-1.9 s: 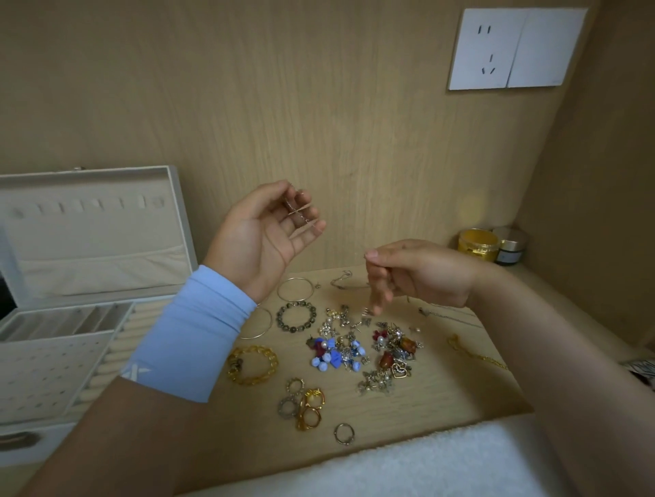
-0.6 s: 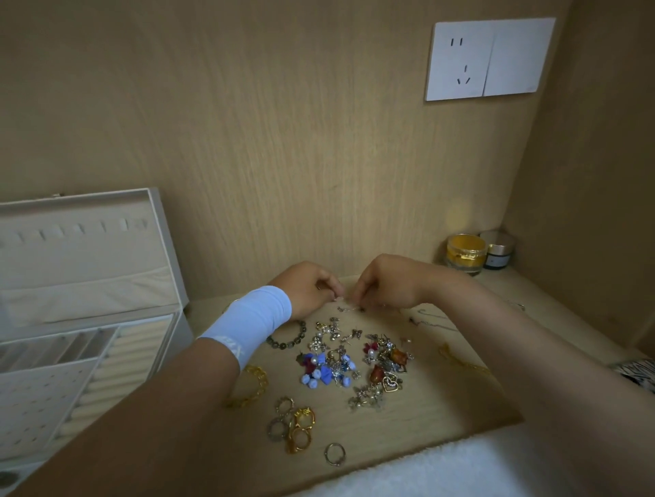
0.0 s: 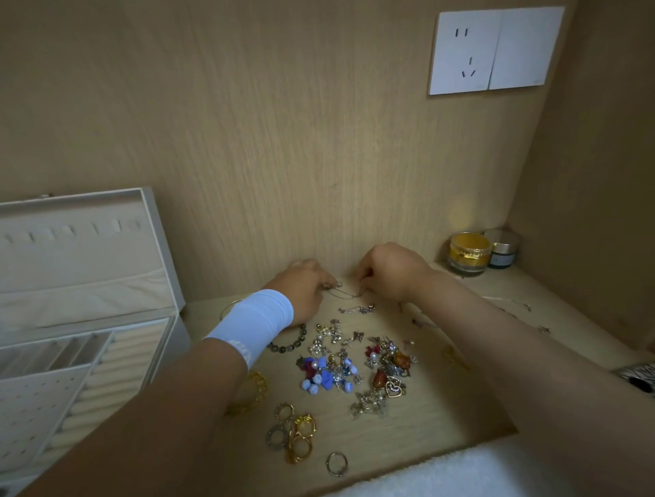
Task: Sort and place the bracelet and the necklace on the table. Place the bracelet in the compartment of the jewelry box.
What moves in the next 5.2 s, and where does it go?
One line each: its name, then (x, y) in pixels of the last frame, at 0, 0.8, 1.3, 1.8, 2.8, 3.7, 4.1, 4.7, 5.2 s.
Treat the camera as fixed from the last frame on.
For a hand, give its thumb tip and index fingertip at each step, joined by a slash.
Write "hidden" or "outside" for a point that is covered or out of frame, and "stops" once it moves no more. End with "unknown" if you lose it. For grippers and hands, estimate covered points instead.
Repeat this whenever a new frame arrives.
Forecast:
bunch of beaded and metal earrings: (357, 368) (357, 368) (349, 369) (350, 383) (355, 370) (349, 379) (359, 380) stops
left hand: (317, 288)/(337, 280) (332, 309)/(351, 310) (289, 340)/(295, 331) (281, 334)/(291, 330) (315, 325)/(323, 330) (340, 401)/(345, 374) (238, 386)/(249, 368) outside (5, 356)/(38, 331)
right hand: (365, 283)/(361, 284) (406, 332)/(379, 341) (297, 343)/(309, 334) (292, 377)/(295, 371) (342, 325)/(341, 328) (364, 400)/(365, 387) (268, 365)/(264, 364) (50, 482)/(54, 393) (78, 334)/(83, 309)

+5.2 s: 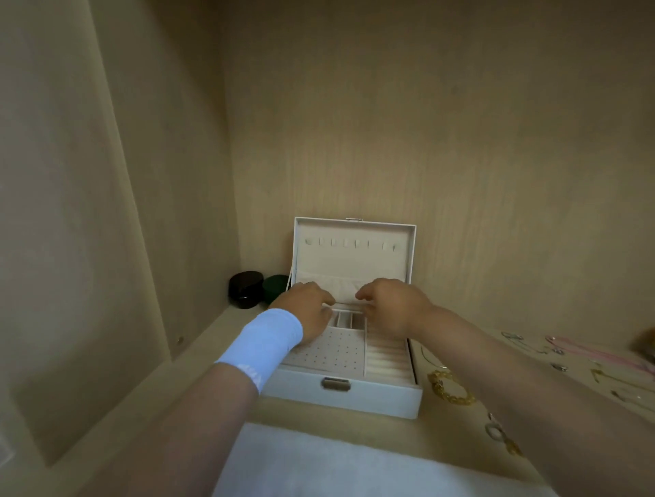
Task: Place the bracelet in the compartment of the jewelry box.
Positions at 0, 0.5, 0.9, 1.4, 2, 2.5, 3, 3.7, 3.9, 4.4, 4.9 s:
jewelry box insert tray: (346, 345) (344, 347) (344, 349) (347, 323) (349, 376) (342, 369) (342, 378) (369, 473) (379, 476) stops
yellow bead bracelet: (452, 386) (452, 386) (452, 386) (452, 386) (452, 386) (452, 386) (452, 386) (452, 386) (451, 387) (449, 388) (423, 334)
left hand: (331, 306)/(335, 298) (330, 309)/(341, 306) (332, 304)/(337, 304) (353, 279)/(349, 272) (328, 353)/(323, 318) (335, 349)/(329, 323) (319, 374)/(295, 331) outside/(340, 434) (430, 458)/(396, 394) (447, 376)/(442, 357) (420, 325)/(421, 320)
right hand: (363, 307)/(357, 293) (367, 304)/(369, 305) (369, 306)/(366, 309) (369, 277)/(361, 283) (354, 344)/(360, 305) (345, 376)/(353, 331) (368, 482)/(364, 344) outside/(406, 484) (459, 484)/(439, 413) (467, 411)/(457, 405) (430, 315)/(430, 314)

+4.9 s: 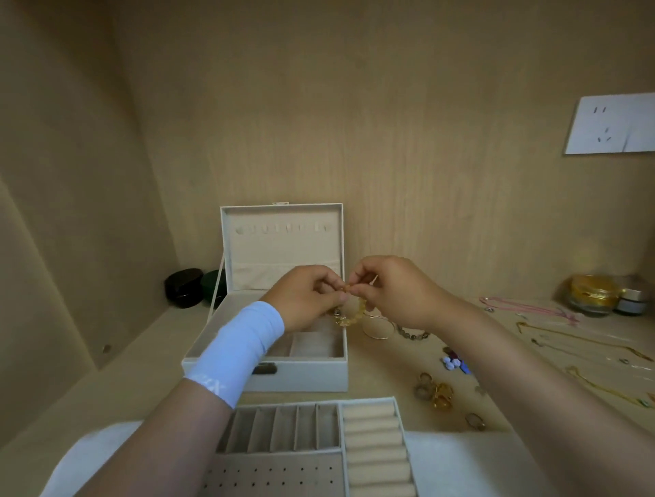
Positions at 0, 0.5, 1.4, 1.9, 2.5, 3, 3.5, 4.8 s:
yellow bead bracelet: (350, 307) (252, 311) (243, 322) (238, 328) stops
gray bead bracelet: (413, 330) (413, 330) (413, 330) (409, 327) (355, 299) (231, 339) (236, 353) (236, 353)
thin silver bangle: (377, 327) (377, 327) (377, 327) (377, 327) (377, 327) (377, 327) (377, 327) (383, 312)
left hand: (344, 299)/(344, 294) (239, 294)/(247, 295) (336, 289)/(335, 291) (397, 327)/(402, 312) (342, 287)/(347, 282) (210, 319)/(224, 322) (234, 326)/(235, 324) (382, 309)/(384, 307)
right hand: (352, 288)/(351, 287) (255, 290)/(256, 287) (357, 277)/(353, 278) (417, 339)/(414, 334) (367, 293)/(363, 281) (250, 326)/(241, 323) (246, 323)/(242, 325) (398, 305)/(391, 310)

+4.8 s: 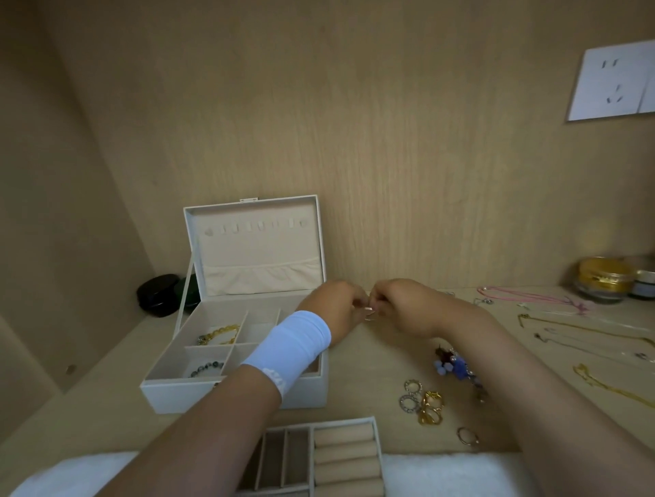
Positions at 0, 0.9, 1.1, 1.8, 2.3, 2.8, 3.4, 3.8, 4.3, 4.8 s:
thin silver bangle: (368, 312) (288, 350) (299, 362) hidden hidden (299, 365) (299, 365) (299, 365) (299, 365) hidden
thin silver bangle: (367, 304) (367, 304) (367, 304) (367, 304) (368, 310) (366, 293) (314, 306) (296, 319) (298, 331) (298, 331)
thin silver bangle: (397, 306) (397, 306) (397, 306) (401, 304) (402, 305) (376, 292) (315, 306) (294, 320) (300, 333) (300, 333)
left hand: (365, 310)/(368, 307) (276, 338)/(279, 333) (278, 356)/(285, 355) (370, 298)/(373, 292) (364, 306)/(358, 309) (352, 276)/(356, 281) (298, 294)/(303, 293) (274, 311)/(285, 308) (273, 317)/(286, 313) (234, 463)/(244, 418)
right hand: (382, 304)/(376, 310) (294, 326)/(290, 330) (299, 338)/(292, 343) (405, 302)/(397, 298) (409, 304)/(413, 311) (388, 277)/(385, 280) (321, 284)/(313, 285) (294, 292)/(292, 295) (301, 298)/(296, 298) outside/(282, 415)

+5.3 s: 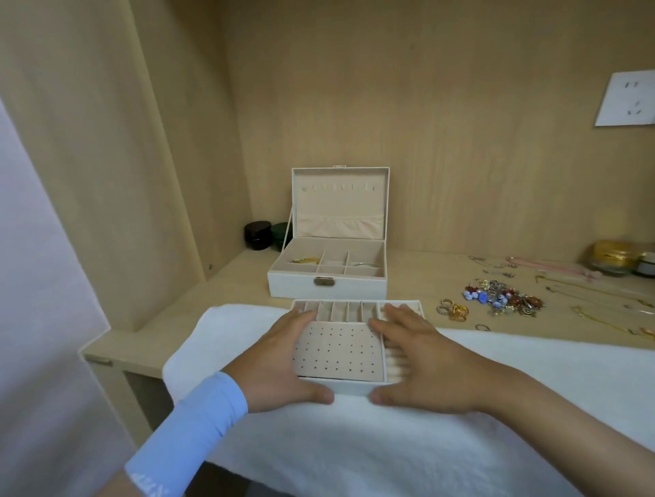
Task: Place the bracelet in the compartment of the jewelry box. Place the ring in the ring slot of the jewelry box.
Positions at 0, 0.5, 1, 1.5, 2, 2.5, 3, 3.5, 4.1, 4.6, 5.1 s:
white jewelry box: (335, 239) (335, 239) (335, 239) (337, 237) (369, 235) stops
jewelry box insert tray: (356, 346) (343, 262) (336, 259) (334, 263) (366, 257) stops
ornate gold ring: (461, 309) (461, 309) (461, 309) (461, 309) (461, 309) (461, 309) (461, 309) (464, 288) (406, 243) (404, 265) (403, 265)
left hand: (337, 398)/(319, 304) (320, 286)/(312, 231) (317, 270)/(313, 238) (324, 269)/(314, 246) (359, 269)/(350, 245) (378, 257)/(372, 239) (466, 293)/(462, 294) (461, 279)/(465, 276) (406, 248)/(407, 241) (404, 262)/(406, 261) (418, 254)/(421, 251)
right hand: (366, 395)/(367, 308) (345, 285)/(348, 240) (335, 270)/(339, 241) (335, 272)/(339, 249) (370, 273)/(374, 248) (396, 254)/(392, 235) (475, 297)/(464, 300) (468, 285)/(468, 289) (405, 246)/(407, 241) (405, 263)/(404, 262) (444, 308)/(462, 303)

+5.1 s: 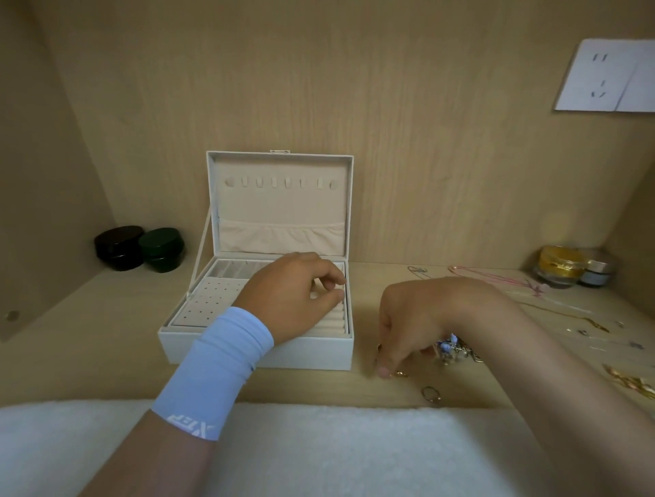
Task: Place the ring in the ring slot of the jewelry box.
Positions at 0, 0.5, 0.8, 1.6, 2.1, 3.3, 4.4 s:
gold butterfly ring: (396, 372) (374, 293) (352, 266) (319, 268) (326, 274) hidden (317, 272)
small pale gold ring: (383, 350) (383, 350) (383, 350) (383, 350) (383, 350) (361, 272) (313, 306)
left hand: (342, 290)/(346, 283) (364, 302)/(373, 281) (349, 272)/(346, 258) (320, 271)/(321, 262) (321, 270)/(320, 271) (355, 269)/(354, 261) (313, 304)/(314, 301)
right hand: (379, 374)/(402, 356) (384, 291)/(381, 296) (362, 261)/(353, 263) (320, 269)/(318, 265) (330, 269)/(323, 271) (363, 263)/(365, 268) (314, 302)/(311, 300)

